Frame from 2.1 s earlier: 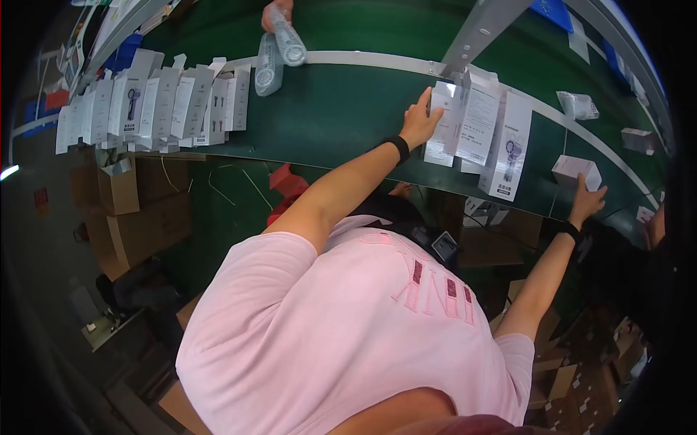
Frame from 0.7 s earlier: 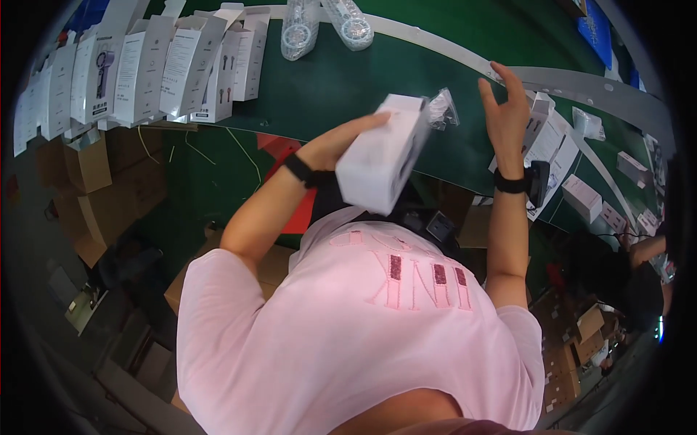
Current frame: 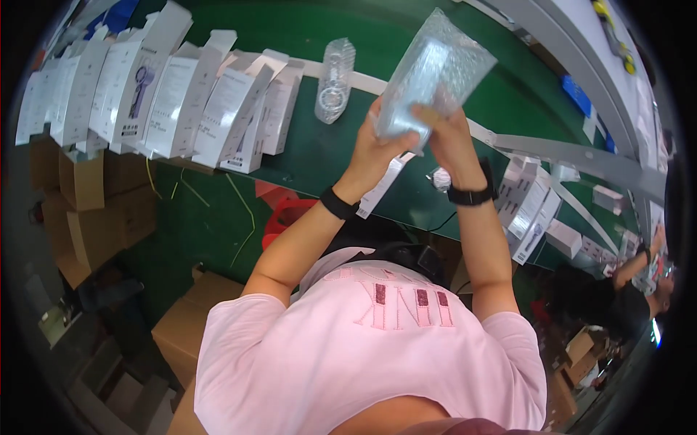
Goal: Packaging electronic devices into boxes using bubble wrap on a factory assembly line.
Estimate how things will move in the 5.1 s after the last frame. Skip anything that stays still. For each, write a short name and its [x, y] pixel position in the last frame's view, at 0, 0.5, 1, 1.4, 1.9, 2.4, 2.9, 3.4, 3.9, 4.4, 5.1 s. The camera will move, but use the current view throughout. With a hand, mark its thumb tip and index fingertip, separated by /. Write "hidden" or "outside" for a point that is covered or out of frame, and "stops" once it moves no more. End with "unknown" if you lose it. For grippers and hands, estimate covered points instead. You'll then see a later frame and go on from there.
white product box: [381, 187] [381, 187] [381, 187] [381, 187] [378, 173] [416, 219] [397, 222] [391, 195] [458, 262] [478, 294] [483, 286]
bubble-wrapped handheld fan: [430, 82] [506, 179] [490, 184] [495, 181] [491, 142] [466, 164] [415, 193] [401, 162] hidden hidden hidden
small clear accessory bag: [440, 178] [440, 178] [440, 178] [440, 178] [440, 178] [440, 178] [440, 178] [454, 161] [499, 233] hidden hidden
left hand: [417, 134]/[387, 88] [440, 207]/[456, 159] [439, 221]/[447, 169] [439, 232]/[442, 176] [396, 140]/[380, 140] [423, 155]/[433, 153] [397, 162]/[406, 165] [388, 148]/[392, 143] [470, 182]/[481, 205] [489, 260]/[506, 214] [484, 255]/[493, 212]
right hand: [415, 108]/[416, 79] [539, 207]/[560, 197] [512, 210]/[527, 195] [537, 181]/[598, 154] [534, 127]/[527, 122] [487, 105]/[478, 103] [427, 197]/[423, 194] [446, 162]/[455, 154] [500, 217]/[507, 210] [480, 298]/[489, 289] [523, 267]/[512, 225]

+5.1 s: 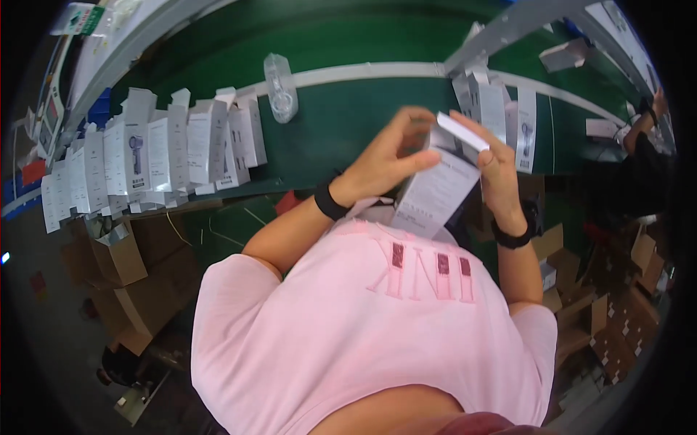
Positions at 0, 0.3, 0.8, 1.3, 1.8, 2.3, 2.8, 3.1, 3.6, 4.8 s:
white product box: [438, 185] [447, 184] [462, 185] [469, 173] [558, 132] [549, 131] stops
white product box: [563, 54] [563, 54] [563, 54] [563, 54] [563, 54] [561, 58] [572, 136] [411, 119] [406, 132] hidden
bubble-wrapped handheld fan: [281, 87] [281, 87] [281, 87] [281, 87] [281, 87] [281, 87] [281, 87] [281, 87] [281, 87] [365, 124]
left hand: [435, 159]/[432, 119] [446, 160]/[446, 117] [460, 160]/[469, 125] [469, 149]/[476, 129] [445, 97]/[435, 90] [467, 147]/[458, 129] [530, 174]/[529, 82] [389, 100]/[411, 108] [424, 140]/[399, 122] [344, 173]/[377, 137]
right hand: [477, 149]/[454, 121] [476, 150]/[459, 127] [491, 160]/[478, 137] [479, 172]/[475, 126] [569, 138]/[572, 146] [548, 59]/[550, 60] [566, 158]/[567, 147] [441, 113]/[449, 80] [415, 112]/[418, 92] [387, 115]/[420, 38]

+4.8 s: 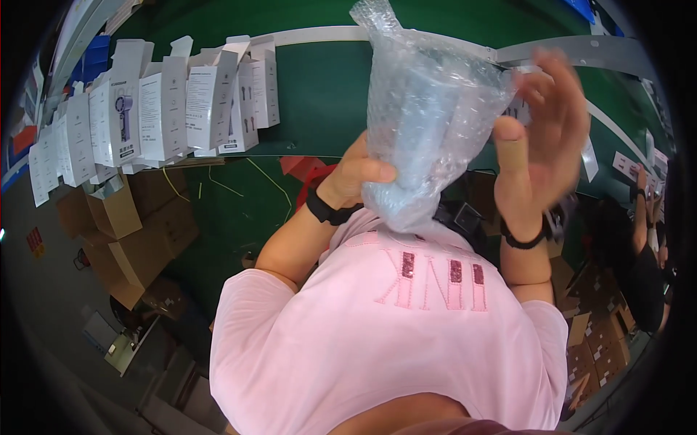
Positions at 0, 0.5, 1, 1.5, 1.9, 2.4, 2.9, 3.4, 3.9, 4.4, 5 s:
white product box: hidden [455, 113] [479, 156] [465, 184] [462, 197] [352, 143] [403, 152] [440, 191] [450, 189] [506, 236] [528, 236]
bubble-wrapped handheld fan: [427, 122] [535, 172] [569, 106] [561, 116] [500, 135] [350, 132] [402, 119] hidden hidden hidden hidden
small clear accessory bag: [409, 88] [409, 88] [409, 88] [409, 88] [409, 88] [416, 90] [414, 94] [444, 159] [470, 158] hidden hidden
left hand: [389, 176]/[429, 132] [459, 118]/[429, 96] [480, 184]/[468, 99] [469, 205]/[465, 149] [468, 205]/[462, 134] [367, 169]/[336, 125] [415, 172]/[390, 102] [448, 198]/[439, 127] [456, 208]/[429, 100] [505, 228]/[513, 189] [526, 241]/[540, 189]
right hand: [473, 132]/[544, 53] [570, 153]/[567, 141] [629, 100]/[623, 81] [625, 76]/[610, 52] [534, 86]/[517, 76] [422, 81]/[436, 69] [453, 69]/[442, 34] [466, 137]/[455, 122] [539, 205]/[556, 154] [543, 224]/[546, 194] [541, 241]/[559, 202]

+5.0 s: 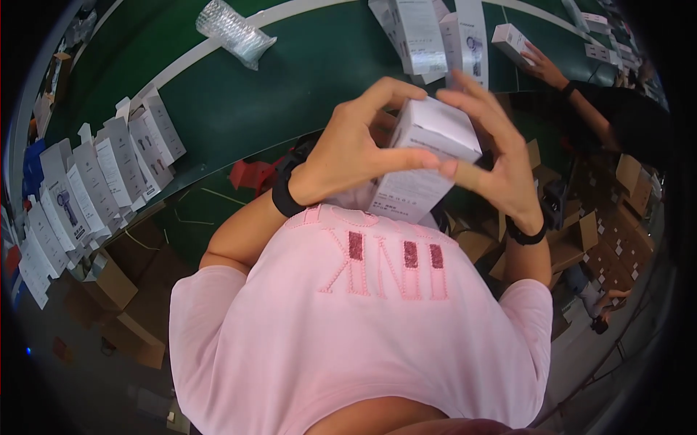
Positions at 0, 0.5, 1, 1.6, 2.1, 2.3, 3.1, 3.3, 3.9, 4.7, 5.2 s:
white product box: [427, 158] [512, 34] [503, 45] [503, 45] [503, 45] [503, 45] [503, 45] [503, 45] [503, 45] hidden hidden
white product box: [419, 38] [412, 35] [321, 78] [288, 85] [286, 91] [285, 93] [283, 100] [299, 105] [292, 144] [185, 135] [231, 117]
bubble-wrapped handheld fan: [235, 33] [235, 33] [235, 33] [241, 30] [180, 55] [162, 91] [392, 32] outside [265, 27] [166, 118] [214, 84]
small clear accessory bag: hidden hidden hidden hidden [322, 37] [322, 37] [322, 37] [322, 37] [322, 37] [322, 37] outside
left hand: [426, 164]/[420, 96] [426, 28]/[360, 5] [299, 55]/[333, 50] [305, 88]/[259, 54] [214, 133]/[185, 80] [193, 161]/[231, 89] [286, 57]/[270, 65] [298, 62]/[301, 75] [263, 64]/[306, 64] [133, 135]/[158, 99] [202, 81]/[213, 61]
right hand: [444, 157]/[447, 99] [530, 32]/[527, 35] [526, 18]/[547, 17] [242, 36]/[252, 14] unknown

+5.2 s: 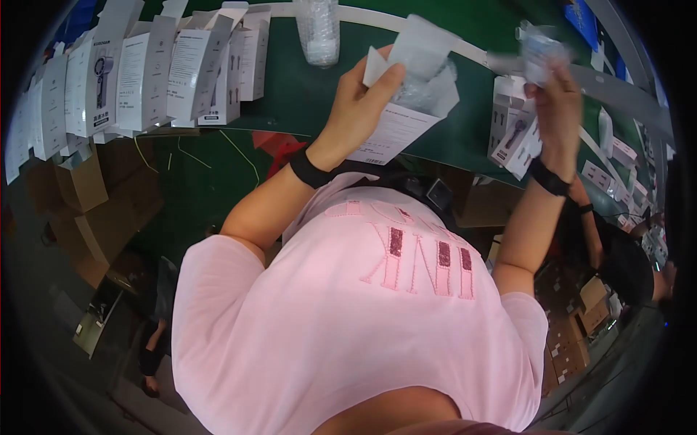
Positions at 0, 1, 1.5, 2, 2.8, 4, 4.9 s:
white product box: [399, 117] [437, 158] [438, 188] [498, 190] [571, 161] stops
white product box: [514, 128] [514, 128] [514, 128] [514, 128] [514, 128] hidden [502, 150]
bubble-wrapped handheld fan: [555, 46] [555, 46] [555, 46] [555, 46] [489, 23] [534, 163] [553, 245]
small clear accessory bag: [541, 54] [457, 118] hidden hidden hidden hidden hidden
left hand: [399, 67]/[400, 49] [423, 161]/[409, 72] [439, 174]/[448, 123] [504, 162]/[518, 113] outside/[486, 2] [502, 122]/[487, 87] [529, 144]/[520, 81]
right hand: [537, 62]/[533, 56] [543, 104]/[541, 64] [478, 169]/[472, 142] [520, 197]/[531, 163] [572, 169]/[607, 162] [542, 222]/[589, 166] [567, 233]/[568, 217]

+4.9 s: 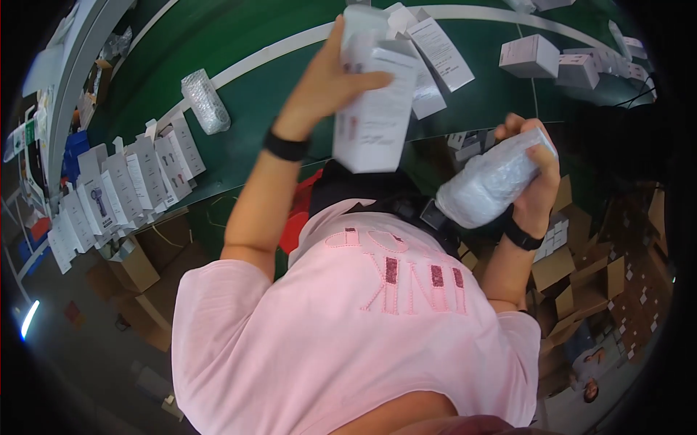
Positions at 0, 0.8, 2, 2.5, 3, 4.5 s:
white product box: [376, 103] [313, 166] [245, 184] [250, 183] [239, 161] [246, 205]
bubble-wrapped handheld fan: [493, 179] [442, 122] [216, 138] [214, 146] [212, 144] hidden
small clear accessory bag: hidden [349, 71] [349, 71] [349, 71] [349, 71] [195, 177]
left hand: [386, 75]/[345, 23] [327, 121]/[341, 120] [219, 136]/[243, 113] [228, 149]/[242, 118] [205, 148]/[216, 126] [213, 142]/[257, 150]
right hand: [528, 148]/[522, 123] [505, 83]/[494, 62] [211, 65]/[210, 60] [237, 121]/[232, 90] [322, 50]/[335, 46] [239, 158]/[254, 153]

